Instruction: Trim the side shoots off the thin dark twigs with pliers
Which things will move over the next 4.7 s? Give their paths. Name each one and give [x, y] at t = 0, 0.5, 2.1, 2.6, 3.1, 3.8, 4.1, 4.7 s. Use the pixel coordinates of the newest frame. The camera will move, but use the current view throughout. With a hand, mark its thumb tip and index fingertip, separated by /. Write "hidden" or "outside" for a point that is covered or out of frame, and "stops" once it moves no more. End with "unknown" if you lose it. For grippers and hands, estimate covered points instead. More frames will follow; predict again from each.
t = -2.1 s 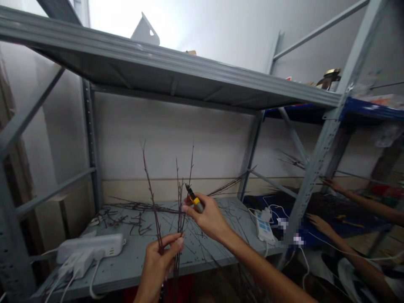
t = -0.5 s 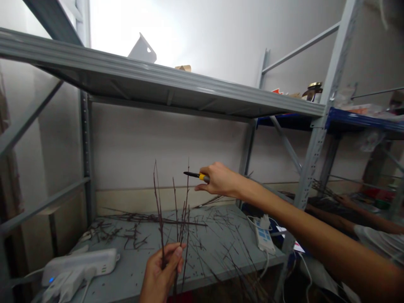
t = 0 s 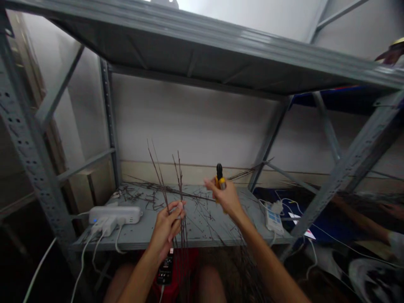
yellow-handled cutting pliers: [220, 179] [208, 265] [261, 265] hidden hidden [227, 250] [227, 251] [223, 257]
bunch of thin dark twigs: [175, 202] [195, 231] [206, 201] [207, 198] [206, 199] [210, 211] [206, 214] [202, 209]
left hand: [182, 203]/[186, 203] [188, 223]/[186, 212] [202, 204]/[201, 209] [209, 200]/[206, 203] [209, 196]/[209, 200] [207, 209]/[205, 203] [206, 218]/[203, 211] [197, 198]/[197, 196]
right hand: [205, 180]/[208, 188] [191, 263]/[194, 263] [231, 251]/[235, 254] unknown

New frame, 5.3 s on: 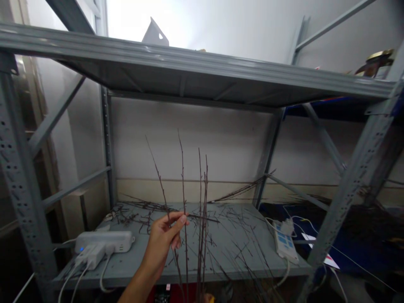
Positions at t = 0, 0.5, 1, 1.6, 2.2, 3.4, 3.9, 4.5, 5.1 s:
yellow-handled cutting pliers: outside outside outside outside outside [204, 208] [208, 197] [209, 195] [214, 188]
bunch of thin dark twigs: [192, 227] [196, 236] [195, 232] [197, 229] [196, 231] [185, 227] [184, 220] [186, 211] [183, 201]
left hand: [185, 217]/[186, 216] [184, 218]/[187, 214] [185, 217]/[188, 212] [187, 219]/[190, 209] [189, 221]/[191, 209] [189, 226]/[192, 214] [188, 234]/[191, 222] [185, 202]/[190, 202] [194, 200]/[198, 210]

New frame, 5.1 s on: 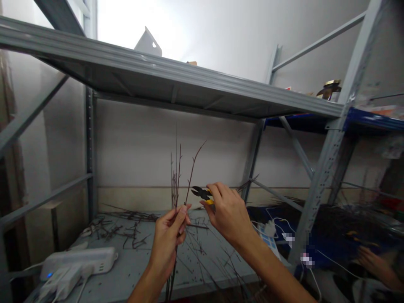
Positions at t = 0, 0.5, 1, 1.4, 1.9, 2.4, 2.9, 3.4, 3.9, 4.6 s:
yellow-handled cutting pliers: [206, 195] [200, 195] [206, 172] [205, 175] [210, 172] [208, 172] [208, 173] [210, 173] [186, 191] [186, 203]
bunch of thin dark twigs: [175, 210] [169, 225] [168, 217] [164, 221] [161, 222] [163, 223] [164, 225] [163, 228] [158, 231] [151, 232]
left hand: [187, 208]/[190, 219] [186, 209]/[186, 227] [183, 214]/[181, 230] [181, 218]/[179, 235] [180, 221]/[178, 237] [180, 223]/[178, 241] [181, 225]/[178, 243] [181, 227]/[179, 246] [174, 222]/[174, 238] [169, 226]/[173, 231]
right hand: [207, 200]/[206, 190] [209, 192]/[206, 195] [209, 180]/[211, 171] [212, 175]/[211, 176] [201, 189]/[212, 184] [201, 185]/[206, 180] [201, 188]/[204, 182] [201, 180]/[210, 182] [185, 201]/[191, 191] [181, 216]/[191, 208]

